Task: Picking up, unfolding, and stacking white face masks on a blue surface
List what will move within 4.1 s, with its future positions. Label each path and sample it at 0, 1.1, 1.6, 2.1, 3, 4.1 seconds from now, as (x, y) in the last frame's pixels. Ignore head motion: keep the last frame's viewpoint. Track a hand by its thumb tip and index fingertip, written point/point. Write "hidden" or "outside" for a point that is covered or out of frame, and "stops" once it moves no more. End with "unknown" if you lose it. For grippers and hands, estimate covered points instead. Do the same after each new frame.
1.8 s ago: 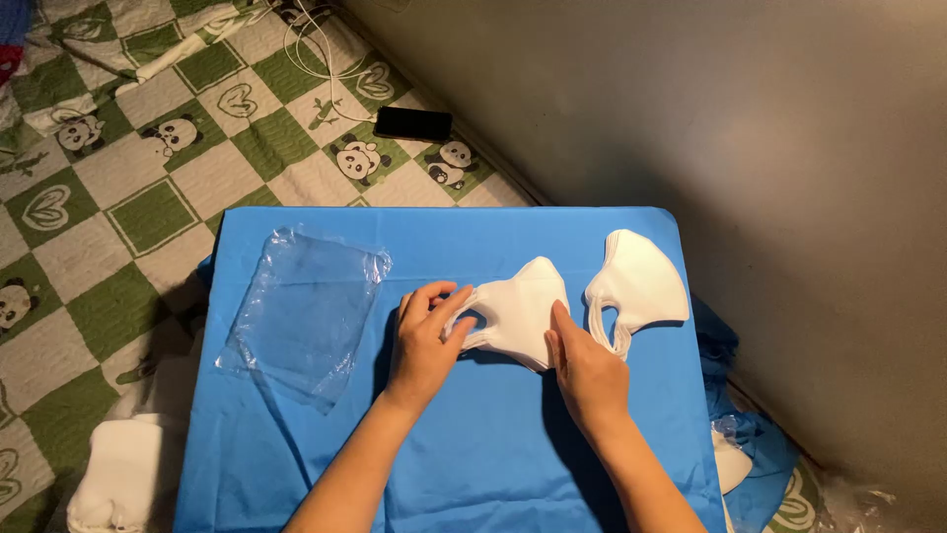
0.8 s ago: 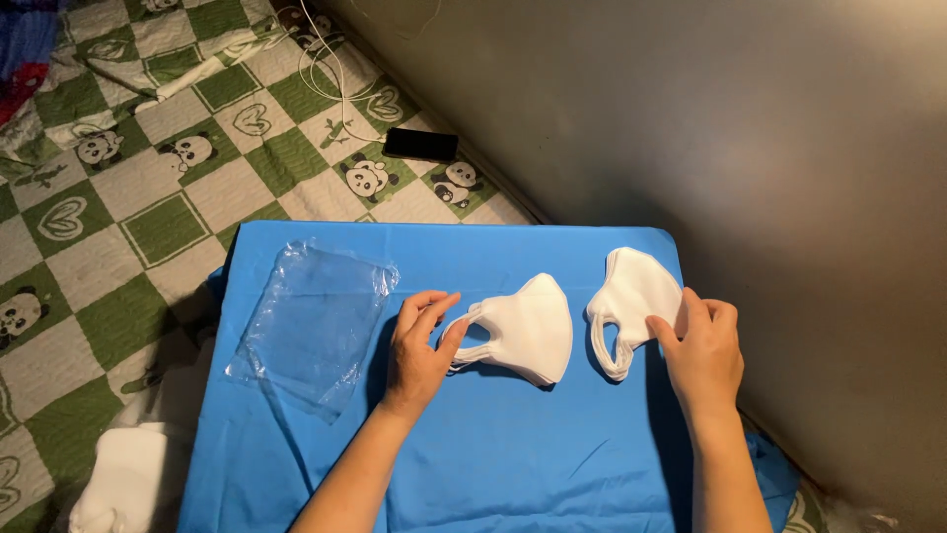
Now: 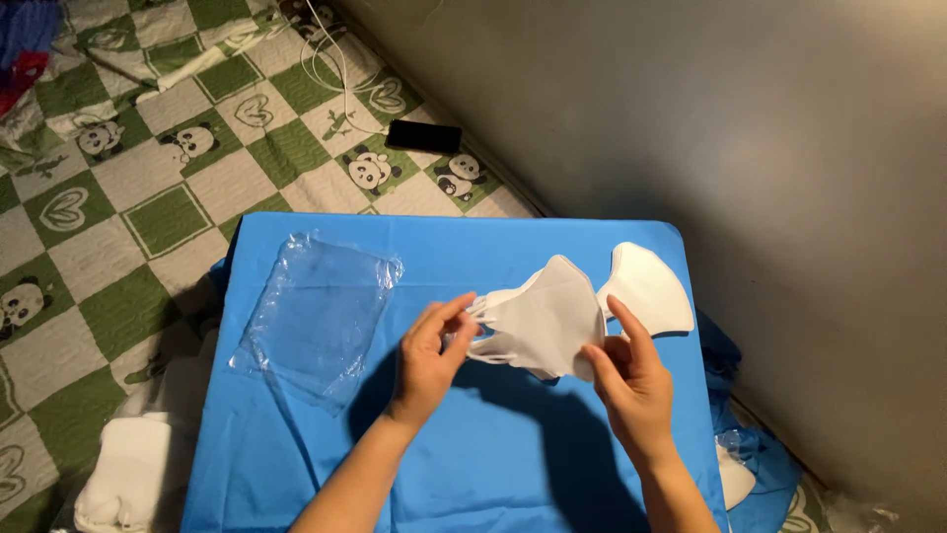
white face mask: (550, 318) (525, 320) (530, 319) (530, 319) hidden hidden
white face mask: (648, 289) (648, 289) (648, 289) (648, 289) (553, 312) (528, 319)
left hand: (472, 323)/(473, 296) (463, 317)/(472, 293) (474, 321)/(479, 303) (459, 303)/(459, 287) (492, 335)/(487, 291) (465, 318)/(476, 295)
right hand: (589, 351)/(607, 301) (555, 347)/(562, 313) (559, 349)/(563, 315) (653, 316)/(695, 288) (592, 349)/(611, 301) (562, 346)/(563, 314)

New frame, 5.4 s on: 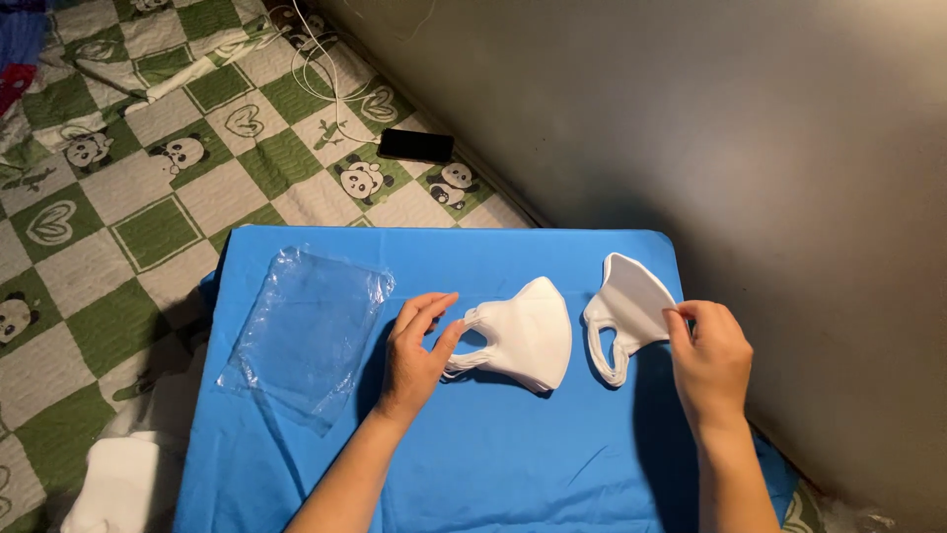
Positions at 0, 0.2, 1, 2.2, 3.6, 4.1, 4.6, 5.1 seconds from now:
white face mask: (633, 302) (628, 304) (531, 330) (519, 331) (517, 339) (517, 339) (517, 339) hidden
white face mask: hidden hidden (638, 303) (638, 303) (589, 331) (538, 330) (648, 307) (565, 351)
left hand: (461, 321)/(454, 296) (464, 328)/(467, 306) (467, 326)/(473, 308) (453, 334)/(464, 309) (480, 382)/(480, 302) (472, 336)/(474, 317) (459, 325)/(466, 309) (508, 394)/(481, 306)
right hand: (667, 311)/(677, 314) (675, 333)/(673, 321) (572, 351)/(579, 313) (552, 358)/(552, 325) (640, 357)/(642, 341) (583, 349)/(586, 319) (683, 317)/(686, 305) (614, 371)/(618, 343)

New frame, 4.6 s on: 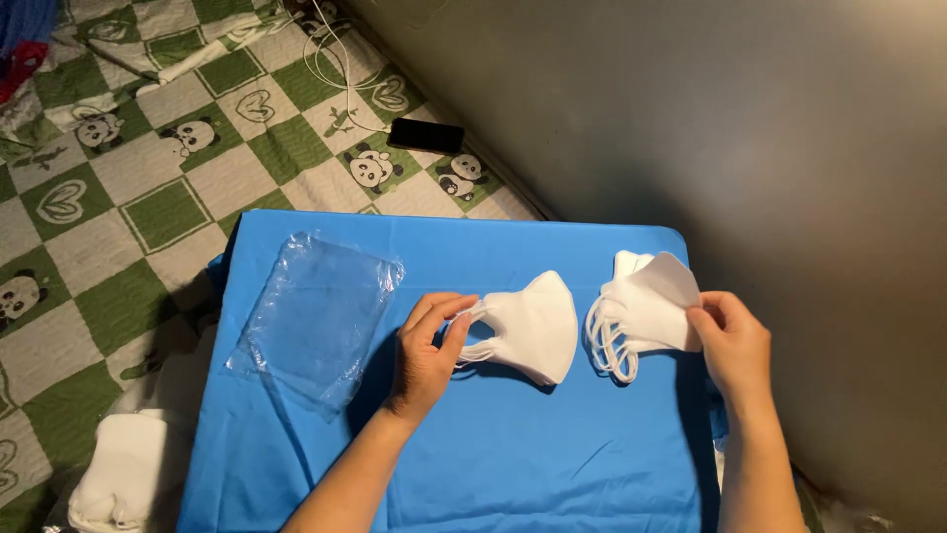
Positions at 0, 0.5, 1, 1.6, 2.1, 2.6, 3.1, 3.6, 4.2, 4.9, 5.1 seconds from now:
white face mask: (656, 303) (573, 343) (529, 326) (531, 327) (531, 327) (531, 327) hidden hidden hidden hidden hidden
white face mask: hidden (653, 302) (653, 302) (653, 302) (653, 302) (650, 306) (554, 324) (535, 323) stops
left hand: (468, 314)/(475, 299) (516, 384)/(491, 296) (472, 320)/(474, 300) (474, 328)/(470, 293) (472, 316)/(465, 292) (466, 316)/(462, 286) (491, 342)/(491, 301) (472, 315)/(472, 293) (467, 326)/(479, 302) (470, 314)/(463, 289) (471, 314)/(464, 290)
right hand: (690, 315)/(694, 303) (622, 365)/(627, 337) (567, 342)/(574, 306) (580, 342)/(571, 311) (652, 328)/(695, 302) (701, 326)/(702, 324) (595, 346)/(608, 309) (574, 337)/(581, 305) (568, 339)/(551, 322) (649, 317)/(692, 289) (653, 314)/(688, 292)

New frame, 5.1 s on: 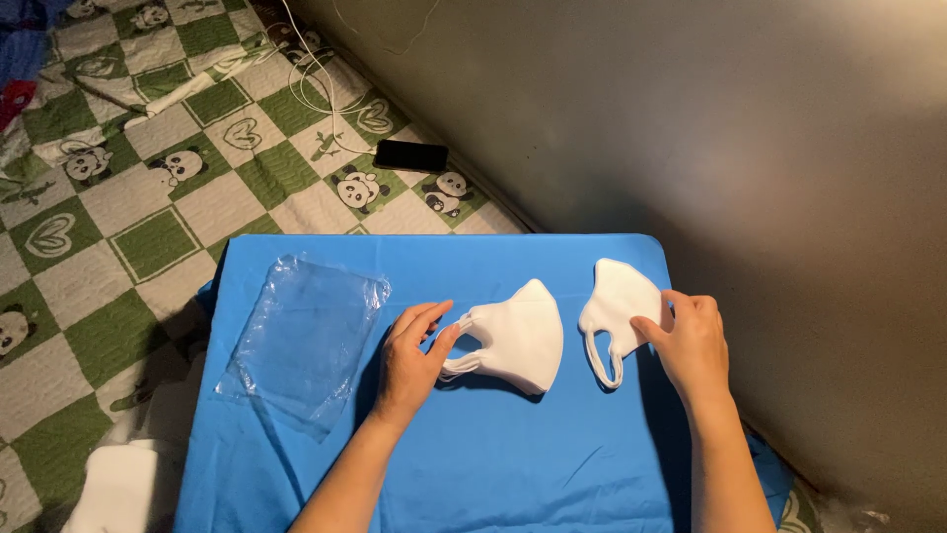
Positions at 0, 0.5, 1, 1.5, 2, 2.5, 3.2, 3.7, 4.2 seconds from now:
white face mask: (623, 305) (627, 305) (543, 334) (524, 335) (513, 333) (515, 334) (515, 334) (515, 334) hidden
white face mask: hidden hidden (625, 306) (625, 306) (625, 306) (625, 306) (625, 306) (622, 308) (551, 344)
left hand: (457, 326)/(450, 304) (454, 324)/(448, 302) (487, 376)/(476, 310) (460, 335)/(461, 309) (452, 326)/(458, 308) (452, 339)/(465, 315) (460, 330)/(452, 302) (456, 329)/(447, 299) (486, 363)/(484, 329)
right hand: (637, 319)/(670, 296) (662, 313)/(669, 312) (579, 365)/(591, 309) (572, 351)/(568, 318) (550, 352)/(549, 327) (551, 349)/(540, 327) (627, 321)/(666, 296) (655, 313)/(665, 312) (591, 373)/(617, 317)

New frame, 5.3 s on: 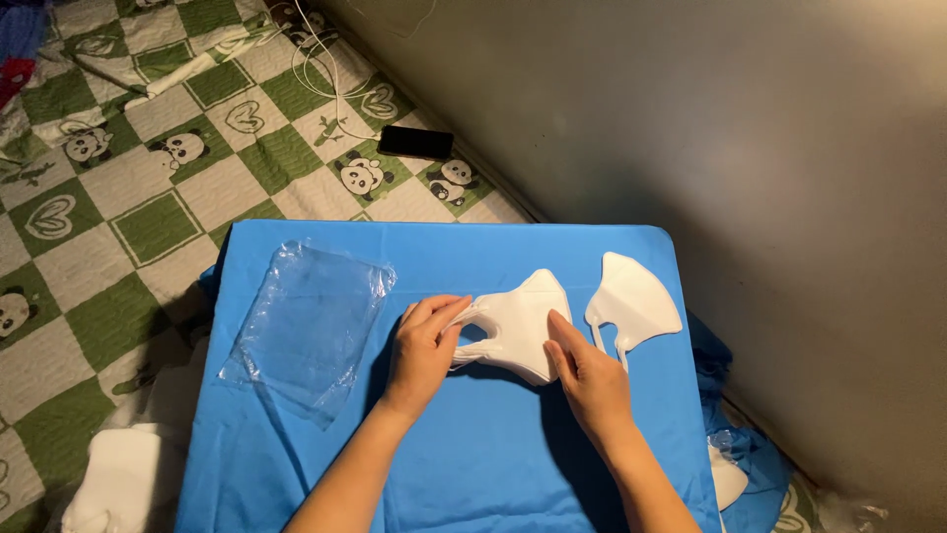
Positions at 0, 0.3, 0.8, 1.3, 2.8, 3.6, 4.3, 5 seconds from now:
white face mask: (635, 301) (635, 301) (635, 301) (631, 305) (523, 325) (527, 325) (527, 325) hidden
white face mask: hidden hidden hidden hidden (626, 300) (626, 300) (635, 303) (546, 322)
right hand: (548, 347)/(552, 312) (560, 345)/(565, 309) (631, 315)/(669, 287) (666, 309)/(678, 311) (558, 340)/(557, 317) (620, 317)/(625, 291) (669, 312)/(678, 309) (593, 335)/(610, 290)

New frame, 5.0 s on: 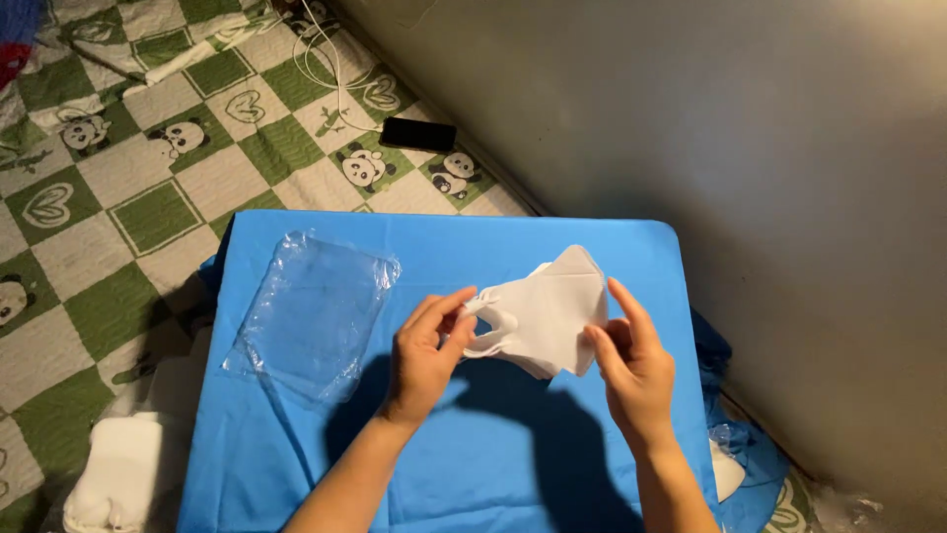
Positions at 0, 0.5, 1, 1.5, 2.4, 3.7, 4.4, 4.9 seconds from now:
clear plastic bag: (312, 318) (312, 318) (312, 318) (312, 318) (312, 318) (312, 318) (371, 288) (494, 288)
stack of white face masks: (529, 325) (529, 325) (529, 325) (528, 321) (530, 346) (521, 386) (526, 388) (497, 399)
white face mask: (552, 315) (529, 318) (529, 320) hidden hidden hidden hidden hidden
left hand: (471, 319)/(470, 289) (463, 312)/(468, 290) (480, 320)/(463, 281) (539, 313)/(510, 277) (523, 364)/(518, 327) (456, 427)/(450, 370) (327, 294)/(344, 281) (467, 316)/(471, 296)
right hand: (598, 329)/(615, 284) (567, 332)/(572, 299) (549, 336)/(594, 293) (541, 333)/(586, 289) (542, 374)/(562, 309) (557, 393)/(570, 337) (560, 396)/(571, 340) (537, 397)/(539, 340)

